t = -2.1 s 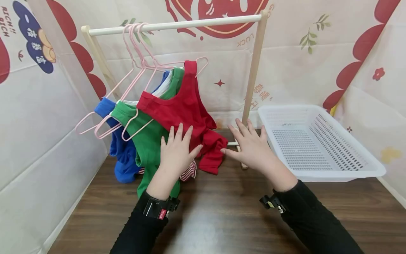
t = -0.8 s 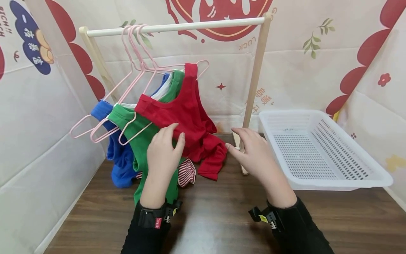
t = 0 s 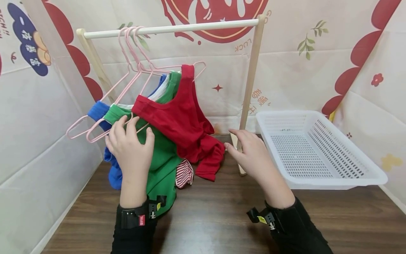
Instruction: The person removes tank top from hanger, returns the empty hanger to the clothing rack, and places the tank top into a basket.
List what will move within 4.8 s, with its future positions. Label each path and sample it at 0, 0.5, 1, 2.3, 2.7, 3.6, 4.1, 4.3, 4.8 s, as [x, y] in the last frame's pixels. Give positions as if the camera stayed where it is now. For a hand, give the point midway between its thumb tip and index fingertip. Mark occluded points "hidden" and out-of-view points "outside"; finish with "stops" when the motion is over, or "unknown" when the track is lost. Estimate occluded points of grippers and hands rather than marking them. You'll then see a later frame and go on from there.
red tank top: [181, 120] [181, 120] [184, 121] [186, 129] [189, 138] [202, 147] [206, 150] stops
pink hanger: [157, 90] [157, 90] [161, 90] [164, 90] [179, 99] [209, 127] [226, 137] [228, 141] [232, 138]
left hand: [148, 122] [138, 122] [141, 128] [125, 129] [130, 130] [152, 135] [169, 140] [171, 141] [186, 139]
right hand: [234, 137] [233, 137] [233, 137] [238, 135] [247, 125] [250, 125] [246, 128] stops

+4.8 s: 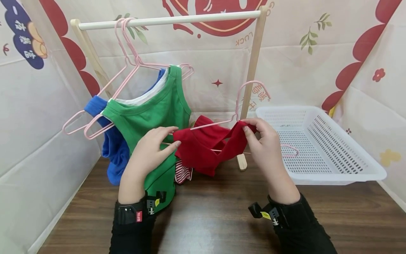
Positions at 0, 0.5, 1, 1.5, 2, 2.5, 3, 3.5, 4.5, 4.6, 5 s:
red tank top: [207, 148] [206, 151] [205, 148] [204, 148] [205, 149] [215, 155] stops
pink hanger: [232, 134] [228, 134] [238, 132] [238, 130] [238, 128] [236, 130] [233, 134] [222, 128] [198, 120] [196, 119] [190, 116]
left hand: [186, 135] [189, 134] [180, 137] [170, 135] [173, 135] [168, 126] [178, 139] [162, 132] [136, 130] [135, 130] [131, 128]
right hand: [249, 125] [243, 130] [254, 124] [259, 121] [260, 120] [256, 122] [250, 124] [256, 123] [263, 122] [263, 122] [261, 125]

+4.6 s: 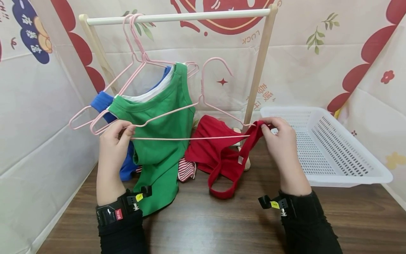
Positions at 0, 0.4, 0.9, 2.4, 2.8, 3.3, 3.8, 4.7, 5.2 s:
pink hanger: [202, 117] [195, 114] [181, 90] [196, 78] stops
left hand: [140, 127] [136, 125] [130, 120] [160, 114] [163, 114] [167, 112] [177, 113] [210, 130] [210, 134]
right hand: [268, 122] [266, 124] [263, 123] [246, 131] [239, 138] [238, 139] [237, 141] [229, 148] [222, 156]

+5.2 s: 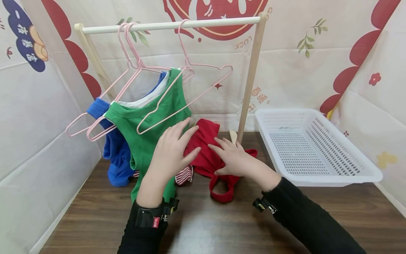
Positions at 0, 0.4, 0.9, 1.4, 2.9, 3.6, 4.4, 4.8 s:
red tank top: [211, 157] [211, 157] [211, 159] [215, 160] [222, 142] [251, 128] [304, 115] [326, 114]
left hand: [205, 138] [208, 142] [206, 141] [203, 139] [199, 138] [204, 139] [222, 140] [223, 142]
right hand: [218, 159] [215, 159] [215, 159] [217, 163] [237, 135] [275, 116] [338, 96] [361, 97]

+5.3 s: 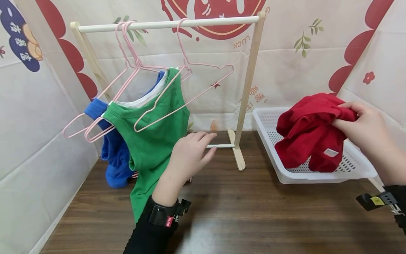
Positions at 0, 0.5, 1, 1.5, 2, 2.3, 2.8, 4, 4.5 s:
red tank top: [312, 131] [304, 142] [302, 150] [297, 152] stops
left hand: [221, 141] [223, 142] [217, 139] [217, 141] [217, 142] [216, 142] [217, 143] [207, 144] [190, 142]
right hand: [338, 113] [327, 130] [324, 143] [311, 155] [289, 161] [284, 167] [281, 171] [240, 152] [227, 145]

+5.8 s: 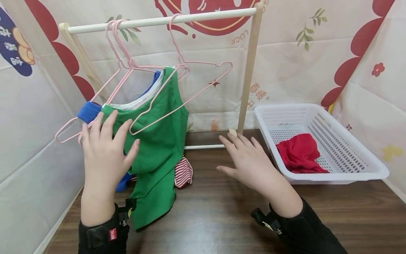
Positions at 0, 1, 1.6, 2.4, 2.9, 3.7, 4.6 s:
green tank top: [154, 143] [153, 143] [153, 143] [153, 140] [155, 146] [161, 151] [165, 157]
pink hanger: [133, 73] [137, 73] [138, 73] [139, 63] [151, 75] [165, 95] [176, 108]
left hand: [139, 129] [111, 124] [112, 132] [107, 129] [111, 132] [127, 133] [141, 140]
right hand: [225, 152] [223, 155] [223, 155] [223, 155] [223, 156] [225, 148] [236, 132]

